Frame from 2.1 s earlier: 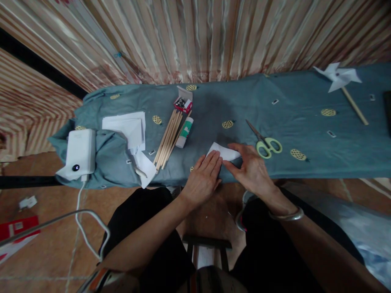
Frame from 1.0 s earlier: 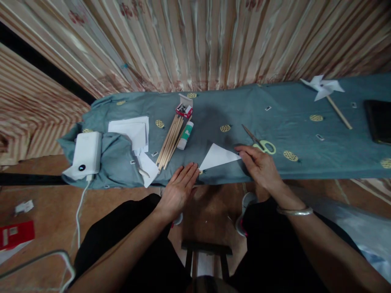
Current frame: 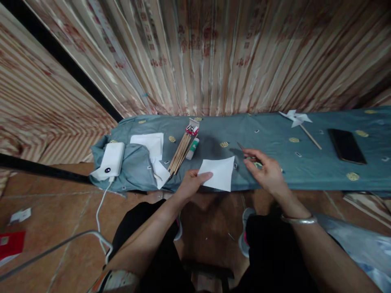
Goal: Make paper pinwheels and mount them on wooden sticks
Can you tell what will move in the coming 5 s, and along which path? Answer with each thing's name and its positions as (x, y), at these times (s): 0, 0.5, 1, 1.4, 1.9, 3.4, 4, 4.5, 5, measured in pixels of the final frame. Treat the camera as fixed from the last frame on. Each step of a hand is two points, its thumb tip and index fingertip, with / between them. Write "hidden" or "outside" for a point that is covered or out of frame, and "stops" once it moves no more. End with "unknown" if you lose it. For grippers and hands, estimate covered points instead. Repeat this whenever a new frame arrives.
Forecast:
white creased paper square: (218, 173) (207, 155) (210, 156) (214, 156) (200, 135) (209, 138) stops
green-handled scissors: (251, 159) (248, 156) (242, 151) (240, 146) (221, 171) stops
left hand: (215, 175)/(213, 177) (206, 159)/(204, 160) (205, 156)/(204, 157) (210, 156)/(207, 159) (195, 137)/(194, 140) (203, 140)/(203, 143) stops
right hand: (244, 161)/(241, 155) (250, 162)/(250, 161) (233, 157)/(235, 150) (226, 151)/(230, 146) (217, 176)/(212, 172) (219, 177)/(214, 175) stops

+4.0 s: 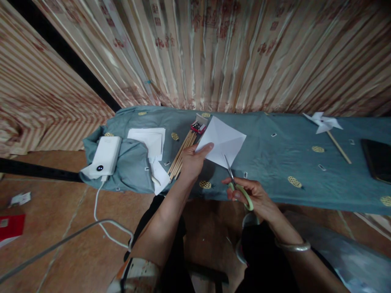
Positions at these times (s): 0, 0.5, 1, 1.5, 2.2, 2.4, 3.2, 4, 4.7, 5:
white creased paper square: (221, 142) (221, 143) (220, 142) (220, 144) (224, 148) (224, 147) (211, 145) (235, 159) (216, 144) (223, 148)
green-handled scissors: (235, 183) (234, 183) (233, 182) (233, 180) (234, 179) (234, 179) (253, 181) (262, 160) (233, 189) (235, 186)
left hand: (214, 144)/(213, 146) (214, 144)/(213, 147) (213, 144)/(211, 146) (214, 145)/(213, 149) (218, 148)/(216, 150) (218, 148)/(216, 150) (206, 146)/(204, 148) (245, 174)/(239, 175) (218, 151)/(215, 155) (223, 155)/(220, 160)
right hand: (229, 193)/(222, 186) (229, 194)/(222, 185) (228, 193)/(222, 185) (226, 192)/(221, 184) (227, 190)/(222, 184) (227, 189)/(223, 184) (247, 188)/(241, 182) (245, 165)/(251, 160) (228, 198)/(222, 192) (228, 196)/(223, 192)

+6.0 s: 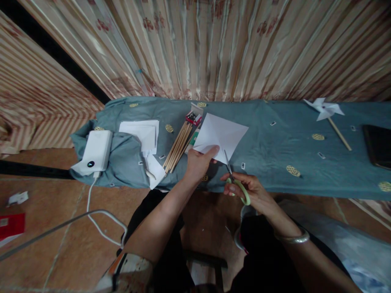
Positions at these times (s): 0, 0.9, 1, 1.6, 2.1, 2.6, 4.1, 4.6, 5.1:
white creased paper square: (220, 138) (219, 137) (221, 139) (223, 141) (223, 141) (221, 140) (236, 144) (220, 142) (212, 135)
green-handled scissors: (232, 177) (232, 177) (232, 176) (233, 175) (232, 174) (231, 176) (270, 149) (250, 154) (231, 176)
left hand: (220, 146)/(217, 148) (219, 146)/(217, 148) (221, 147)/(217, 149) (223, 149)/(219, 153) (223, 150)/(220, 152) (221, 148)/(217, 149) (235, 158)/(234, 161) (218, 145)/(217, 144) (207, 140)/(207, 138)
right hand: (226, 186)/(220, 183) (223, 189)/(222, 183) (223, 188)/(222, 182) (224, 188)/(224, 180) (222, 188)/(223, 180) (222, 187)/(221, 183) (249, 153)/(254, 148) (234, 157)/(235, 155) (224, 184)/(220, 182)

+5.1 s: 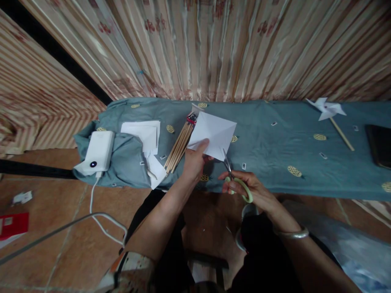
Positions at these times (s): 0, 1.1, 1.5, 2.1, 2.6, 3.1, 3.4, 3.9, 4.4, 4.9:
white creased paper square: (213, 135) (215, 137) (214, 137) (217, 139) (219, 141) (219, 141) (218, 141) (220, 146) (235, 154) (231, 149)
green-handled scissors: (232, 176) (232, 175) (231, 175) (231, 173) (232, 172) (232, 172) (231, 174) (268, 155) (265, 153) (260, 155)
left hand: (208, 140)/(208, 138) (212, 141)/(212, 143) (210, 141)/(211, 143) (214, 143)/(215, 144) (216, 144)/(216, 145) (217, 145)/(216, 146) (215, 145)/(214, 144) (216, 148)/(214, 146) (226, 152)/(227, 159) (234, 158)/(229, 158)
right hand: (225, 184)/(220, 182) (224, 185)/(221, 183) (223, 186)/(222, 184) (223, 186)/(222, 182) (222, 185)/(224, 182) (222, 185)/(225, 181) (221, 186)/(222, 183) (250, 161)/(249, 156) (245, 161)/(252, 154) (240, 159)/(245, 153)

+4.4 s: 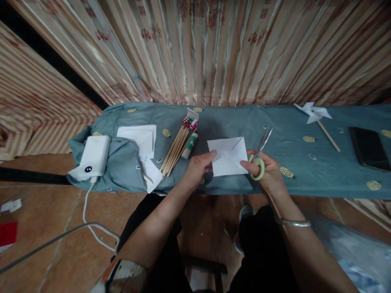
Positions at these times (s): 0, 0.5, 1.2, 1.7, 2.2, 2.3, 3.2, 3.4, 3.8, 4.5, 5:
white creased paper square: (229, 156) (225, 152) (210, 138) (216, 142) (217, 142) (216, 142) (217, 143) stops
green-handled scissors: (257, 155) (252, 157) (228, 179) (229, 177) (230, 177) (229, 177) (230, 176) stops
left hand: (220, 155)/(221, 161) (228, 161)/(224, 161) (210, 147)/(208, 148) (216, 151)/(213, 154) (216, 152)/(214, 155) (216, 152)/(213, 155) (217, 153)/(212, 160) stops
right hand: (239, 163)/(245, 156) (233, 161)/(239, 156) (220, 188)/(219, 189) (223, 184)/(221, 189) (222, 185)/(222, 189) (221, 186)/(222, 188) (220, 185)/(222, 186) stops

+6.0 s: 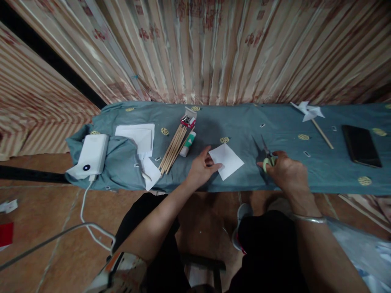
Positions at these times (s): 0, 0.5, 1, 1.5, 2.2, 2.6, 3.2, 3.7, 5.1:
green-handled scissors: (268, 156) (266, 154) (260, 148) (255, 144) (251, 143) stops
green and white glue stick: (189, 142) (189, 142) (189, 142) (191, 140) (226, 139) (240, 140) (245, 145) (237, 151) (231, 152)
white glue stick cap: (185, 151) (185, 151) (185, 151) (184, 149) (213, 150) (207, 148) (202, 150) (198, 151) (198, 151)
left hand: (221, 165)/(213, 148) (227, 181)/(227, 168) (207, 160)/(209, 151) (186, 150)/(187, 144) (218, 145)/(215, 147) (210, 143)/(209, 145) (207, 159)/(215, 150) (226, 182)/(227, 167) (227, 183)/(227, 169)
right hand: (261, 159)/(274, 156) (261, 156)/(272, 155) (256, 153)/(265, 150) (254, 151)/(263, 150) (239, 142)/(238, 141) (240, 139)/(239, 145) (238, 145)/(240, 148) (227, 155)/(230, 153) (222, 157)/(226, 155)

